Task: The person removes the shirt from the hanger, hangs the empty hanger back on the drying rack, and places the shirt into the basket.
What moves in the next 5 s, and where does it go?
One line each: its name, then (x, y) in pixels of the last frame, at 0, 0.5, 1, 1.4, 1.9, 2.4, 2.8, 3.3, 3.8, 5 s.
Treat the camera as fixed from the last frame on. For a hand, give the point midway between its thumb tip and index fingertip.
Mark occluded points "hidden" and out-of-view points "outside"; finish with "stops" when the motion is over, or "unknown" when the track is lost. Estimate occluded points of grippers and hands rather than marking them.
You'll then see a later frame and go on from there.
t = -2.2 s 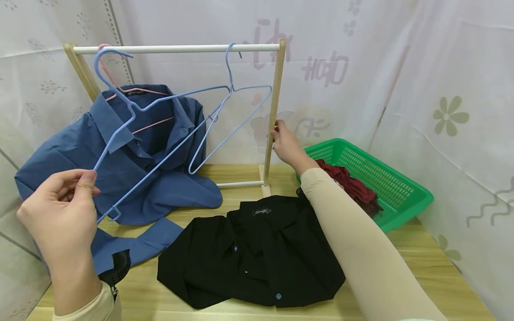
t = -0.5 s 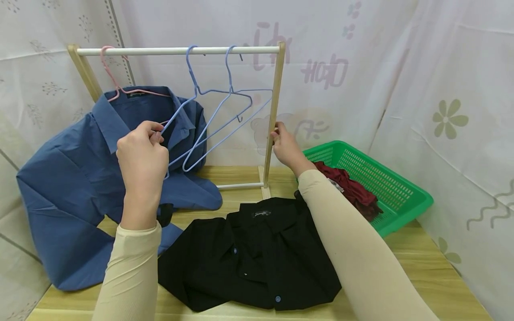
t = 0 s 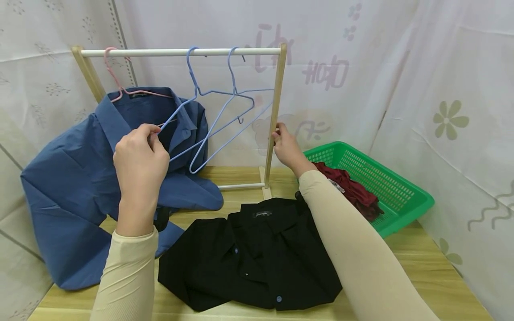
black shirt: (258, 256) (258, 256) (258, 256) (258, 256) (258, 256) (262, 254) (262, 255) (265, 252) (254, 246) (247, 238)
left hand: (163, 132) (159, 127) (170, 127) (191, 154) (223, 235) (223, 248) (242, 239) (276, 235) (271, 245) (258, 245)
right hand: (281, 129) (281, 129) (283, 125) (292, 151) (304, 220) (318, 232) (303, 236) (279, 227) (268, 255) (269, 240)

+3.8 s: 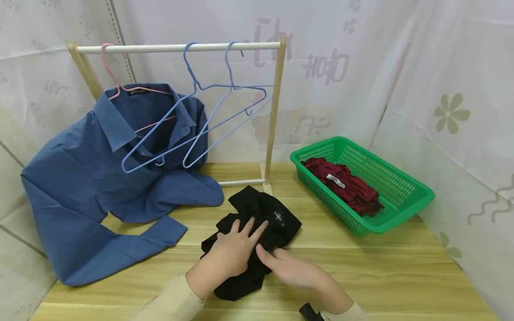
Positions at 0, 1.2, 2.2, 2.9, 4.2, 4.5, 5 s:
black shirt: (253, 243) (247, 235) (248, 252) (249, 256) (251, 262) (251, 266) (252, 268)
left hand: (270, 242) (258, 242) (256, 246) (252, 254) (257, 255) (260, 262) (261, 265)
right hand: (267, 252) (268, 237) (271, 253) (265, 253) (268, 258) (268, 258) (263, 263)

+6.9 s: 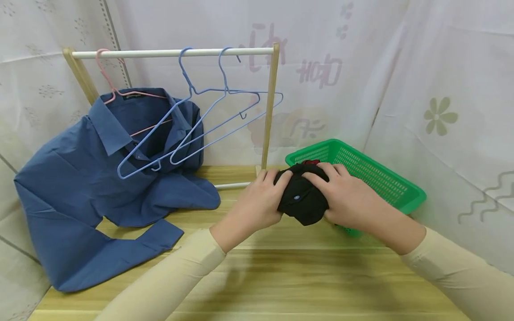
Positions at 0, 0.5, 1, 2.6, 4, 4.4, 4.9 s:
black shirt: (304, 193) (364, 166) (383, 186) (364, 201) (371, 200) stops
left hand: (297, 190) (359, 167) (378, 193) (369, 208) (327, 178) (272, 198) (252, 199)
right hand: (322, 191) (381, 158) (390, 177) (385, 200) (335, 176) (290, 191) (285, 199)

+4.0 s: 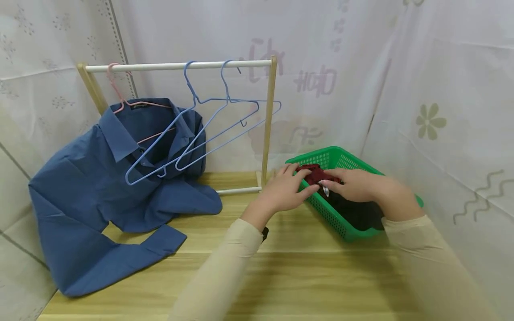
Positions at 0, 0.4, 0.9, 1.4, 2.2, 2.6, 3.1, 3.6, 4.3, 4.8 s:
left hand: (325, 181) (273, 201) (253, 202) unknown
right hand: (333, 179) (290, 194) (286, 202) (287, 201) unknown

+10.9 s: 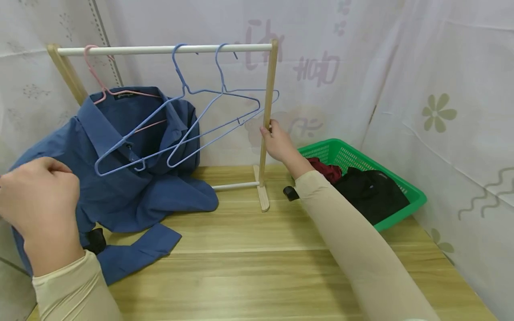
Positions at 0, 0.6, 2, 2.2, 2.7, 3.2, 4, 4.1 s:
blue collared shirt: (108, 180) (114, 180) (111, 189) (113, 202) (123, 220) (130, 230) (160, 234) (164, 232)
pink hanger: (111, 99) (114, 99) (89, 112) (106, 133) (125, 170) (140, 202) (176, 217) (181, 212)
left hand: (62, 178) (50, 145) (2, 166) (29, 184) (58, 212) (60, 237) (100, 234) (106, 228)

